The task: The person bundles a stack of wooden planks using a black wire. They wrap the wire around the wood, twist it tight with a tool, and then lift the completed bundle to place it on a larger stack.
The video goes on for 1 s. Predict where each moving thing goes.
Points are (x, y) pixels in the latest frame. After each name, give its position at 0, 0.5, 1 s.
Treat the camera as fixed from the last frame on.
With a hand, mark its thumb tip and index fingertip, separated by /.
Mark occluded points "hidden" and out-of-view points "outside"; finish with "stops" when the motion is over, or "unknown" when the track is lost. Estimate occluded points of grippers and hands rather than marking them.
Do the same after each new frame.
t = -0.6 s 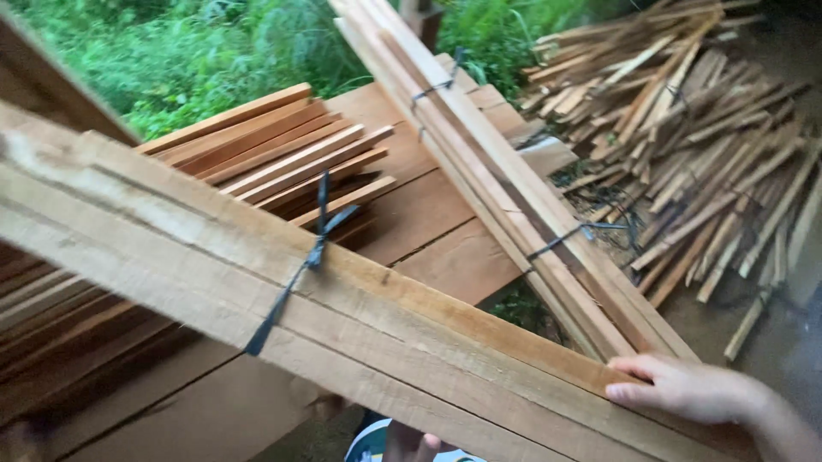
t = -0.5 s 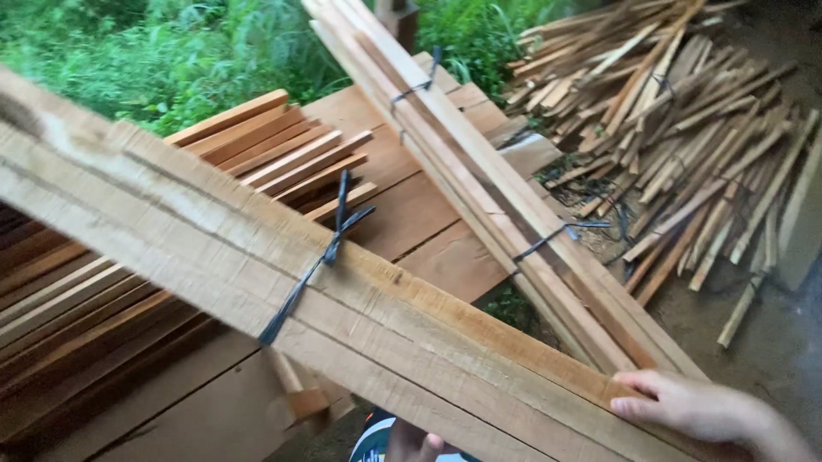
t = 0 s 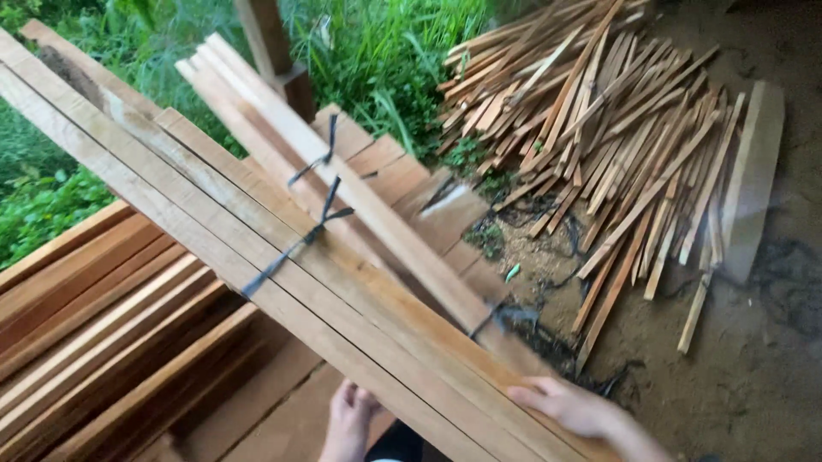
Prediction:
wire-tied bundle of wooden planks: (379, 327) (366, 226) (368, 222)
left hand: (367, 389)/(373, 381) (321, 227)/(340, 230) (326, 227)/(331, 233)
right hand: (516, 388)/(518, 388) (428, 251)/(438, 258) (418, 243)/(426, 257)

